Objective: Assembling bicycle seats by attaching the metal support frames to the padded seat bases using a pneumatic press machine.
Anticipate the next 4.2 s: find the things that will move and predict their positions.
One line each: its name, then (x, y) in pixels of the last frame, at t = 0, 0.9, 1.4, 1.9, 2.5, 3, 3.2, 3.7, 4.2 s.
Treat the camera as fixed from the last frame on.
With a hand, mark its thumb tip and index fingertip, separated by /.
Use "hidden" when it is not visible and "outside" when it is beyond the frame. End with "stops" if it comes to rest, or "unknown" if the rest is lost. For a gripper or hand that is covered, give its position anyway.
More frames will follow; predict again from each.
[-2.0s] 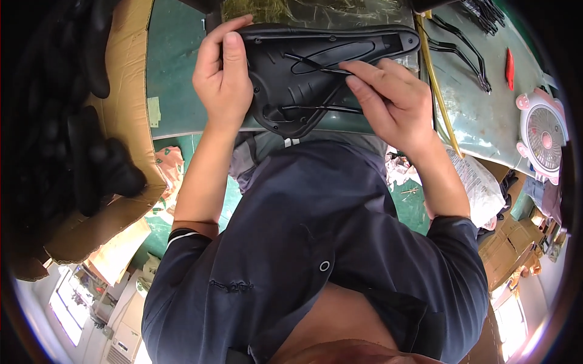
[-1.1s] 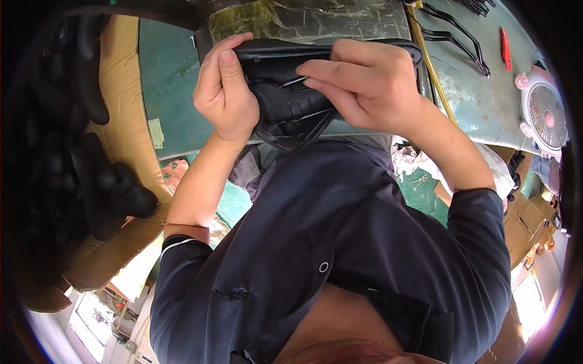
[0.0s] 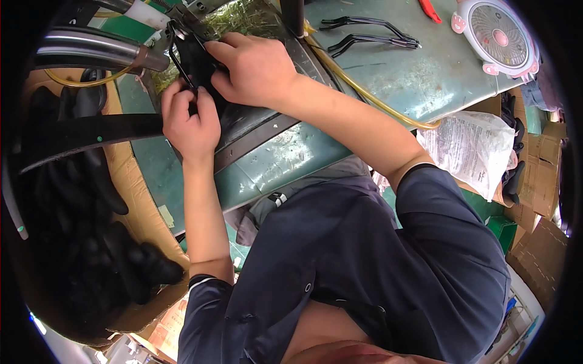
black bicycle saddle: (208, 77) (400, 89) hidden hidden hidden hidden hidden hidden hidden
black bicycle saddle: hidden hidden hidden hidden (104, 197) (140, 169) (143, 171) (239, 164) (242, 146)
black metal saddle rail: (193, 59) (385, 47) hidden hidden hidden hidden hidden hidden hidden
black metal saddle rail: (373, 30) (373, 30) (373, 30) (373, 30) (373, 30) (368, 29) (355, 26) (377, 35) (272, 147)
large cardboard box of saddles: (96, 214) (96, 214) (121, 269) (114, 267) (90, 229) stops
left hand: (201, 90)/(196, 95) (217, 138)/(201, 105) (147, 293)/(160, 290) (135, 295)/(141, 280) (94, 183)/(102, 188) (113, 171)/(95, 185) (121, 172)/(116, 179) (216, 165)/(209, 151) (204, 136)/(186, 129)
right hand: (221, 73)/(214, 49) (331, 80)/(323, 50) outside (400, 5)/outside (393, 23)/(394, 14) (408, 47)/(392, 20) (391, 36)/(366, 7) (398, 78)/(394, 36) (276, 138)/(263, 130)

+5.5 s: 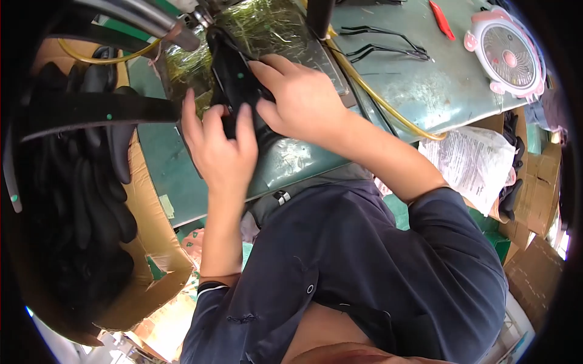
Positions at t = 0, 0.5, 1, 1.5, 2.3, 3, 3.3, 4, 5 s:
black bicycle saddle: (241, 89) (237, 73) (289, 124) hidden hidden hidden hidden hidden hidden
black bicycle saddle: (121, 132) (121, 132) (121, 132) (117, 139) (196, 158) (249, 136) (257, 140) (265, 152) (233, 81)
black metal saddle rail: (235, 73) (227, 60) hidden hidden hidden hidden hidden hidden hidden
black metal saddle rail: (387, 41) (387, 41) (387, 41) (387, 41) (397, 43) (298, 132) (282, 145) (282, 158) (225, 63)
left hand: (242, 109)/(222, 107) (227, 80)/(209, 77) (247, 117)/(240, 94) (122, 146)/(103, 154) (229, 173)/(234, 160) (211, 127)/(199, 120) (186, 143)/(199, 134) (192, 142)/(210, 129) (233, 96)/(223, 102)
right hand: (260, 102)/(257, 67) (235, 71)/(249, 30) (325, 86)/(307, 51) outside (426, 63)/(419, 31) (308, 135)/(288, 112) (289, 136)/(271, 130) (281, 146)/(263, 144) (252, 86)/(245, 56)

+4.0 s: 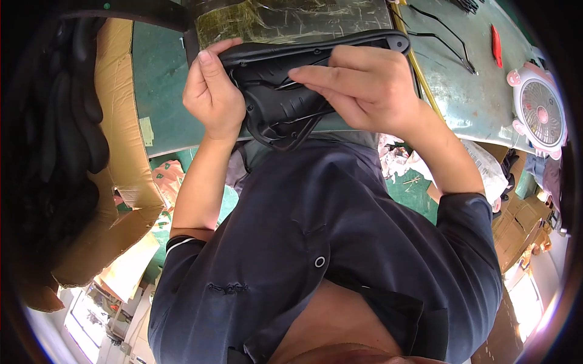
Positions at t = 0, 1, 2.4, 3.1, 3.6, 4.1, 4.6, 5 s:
black bicycle saddle: (287, 86) outside hidden hidden hidden hidden hidden hidden
black bicycle saddle: hidden hidden hidden (197, 65) (268, 64) (289, 61) (290, 80) (295, 70)
black metal saddle rail: (310, 98) outside hidden hidden hidden hidden hidden hidden
black metal saddle rail: (444, 35) (444, 35) (444, 35) (486, 53) (398, 54) (327, 77) (309, 89) (306, 71)
left hand: (201, 52)/(228, 42) (273, 11)/(257, 15) (72, 95)/(57, 96) (193, 81)/(206, 45) (240, 50)/(217, 31) (219, 33)/(227, 20) (224, 40)/(239, 28) (252, 53)/(238, 28)
right hand: (317, 84)/(299, 74) (300, 9)/outside unknown

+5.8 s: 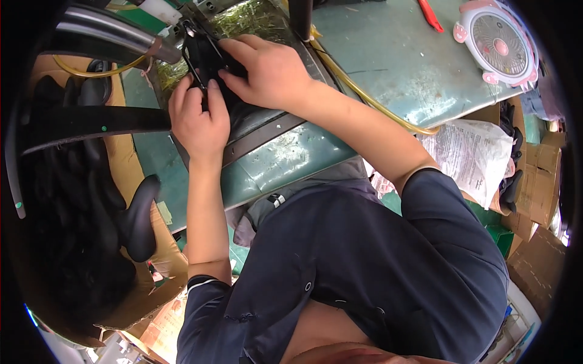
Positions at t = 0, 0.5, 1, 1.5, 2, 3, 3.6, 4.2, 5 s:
black bicycle saddle: (214, 77) (244, 79) (405, 5) hidden hidden hidden hidden hidden hidden
black bicycle saddle: (139, 221) (139, 221) (139, 221) (139, 221) (142, 219) (200, 169) (238, 157) (254, 140) (245, 152)
black metal saddle rail: (202, 59) (224, 69) hidden hidden hidden hidden hidden hidden hidden
black metal saddle rail: hidden hidden hidden hidden hidden hidden hidden (394, 49) (256, 155)
bundle of black metal rails: outside outside outside outside outside (366, 8) (369, 7) (360, 10) (360, 10)
left hand: (210, 84)/(204, 86) (221, 100)/(197, 84) (200, 147)/(194, 125) (196, 167)/(194, 163) (145, 212)/(136, 203) (204, 169)/(212, 133) (206, 146)/(182, 132) (205, 140)/(191, 121) (177, 142)/(190, 126)
right hand: (221, 78)/(223, 45) (268, 56)/(262, 30) (354, 52)/(363, 39) outside outside (398, 9)/outside outside (385, 78)/(383, 43) (266, 172)/(233, 141)

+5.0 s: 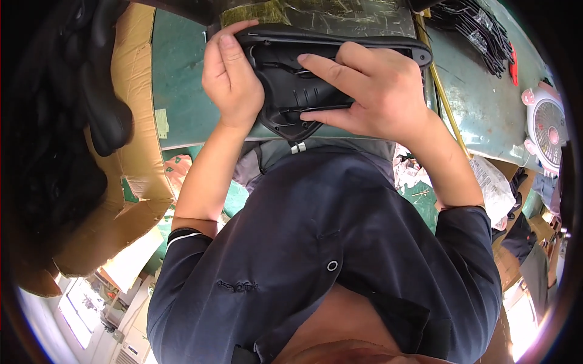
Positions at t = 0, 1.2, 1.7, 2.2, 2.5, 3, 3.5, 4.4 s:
black bicycle saddle: (301, 82) outside outside (442, 118) hidden hidden hidden hidden
black bicycle saddle: (107, 111) (107, 111) (107, 111) (107, 111) (107, 111) (102, 112) (176, 98) (318, 68)
black metal saddle rail: (323, 91) outside outside (441, 81) hidden hidden hidden hidden
left hand: (224, 35)/(247, 25) (300, 8)/(283, 13) outside (374, 66)/(375, 34) (151, 16)/(149, 11) (110, 92)/(86, 101) (156, 94)/(174, 63) (259, 30)/(257, 20)
right hand: (321, 115)/(308, 62) (328, 9)/outside outside (448, 48)/(443, 27) unknown

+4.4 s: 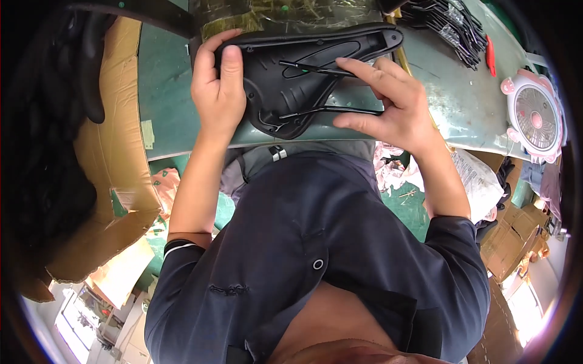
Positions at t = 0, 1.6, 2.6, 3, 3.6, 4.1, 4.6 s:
black bicycle saddle: (291, 77) (284, 85) (281, 19) outside (378, 96) hidden hidden
black bicycle saddle: (91, 77) (91, 77) (91, 77) (91, 77) (91, 77) (93, 87) (138, 116)
black metal saddle rail: (332, 89) (305, 89) outside outside (380, 73) hidden hidden
left hand: (235, 45)/(234, 35) (244, 64)/(235, 42) (270, 19)/(259, 26) (267, 2)/outside (317, 51)/(317, 29) (101, 100)/(85, 117) (117, 85)/(82, 80)
right hand: (339, 122)/(340, 68) (313, 106)/(293, 61) (294, 21)/(308, 30) (282, 1)/outside (393, 42)/(396, 21) (479, 3)/outside (466, 34)/(457, 8)

